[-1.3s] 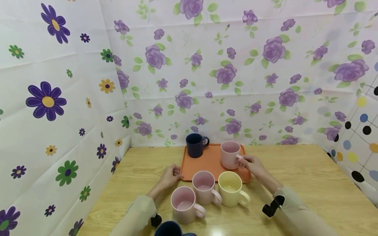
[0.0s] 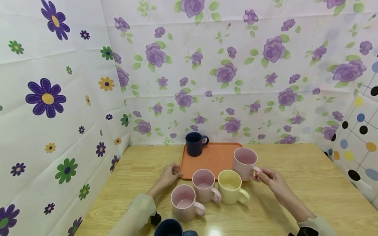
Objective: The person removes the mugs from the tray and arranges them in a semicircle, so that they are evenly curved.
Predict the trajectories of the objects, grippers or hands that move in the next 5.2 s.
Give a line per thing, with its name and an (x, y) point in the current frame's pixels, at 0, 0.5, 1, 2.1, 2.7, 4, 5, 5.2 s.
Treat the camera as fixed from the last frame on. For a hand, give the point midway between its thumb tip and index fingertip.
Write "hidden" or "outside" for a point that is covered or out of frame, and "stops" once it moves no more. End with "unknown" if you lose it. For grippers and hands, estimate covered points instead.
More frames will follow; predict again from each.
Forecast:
pink mug: (245, 164) (257, 177) (264, 190) (262, 193) stops
right hand: (252, 172) (265, 185) (272, 199) (275, 195) (257, 168) (210, 143) (199, 137) (200, 137)

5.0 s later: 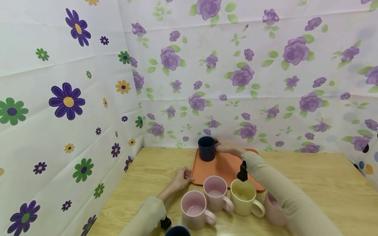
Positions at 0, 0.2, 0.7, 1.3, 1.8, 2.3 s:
dark blue mug: (207, 149) (207, 149) (211, 151) (220, 142) (234, 149) (257, 163)
right hand: (212, 142) (213, 141) (220, 153) (229, 146) (247, 153) (275, 171)

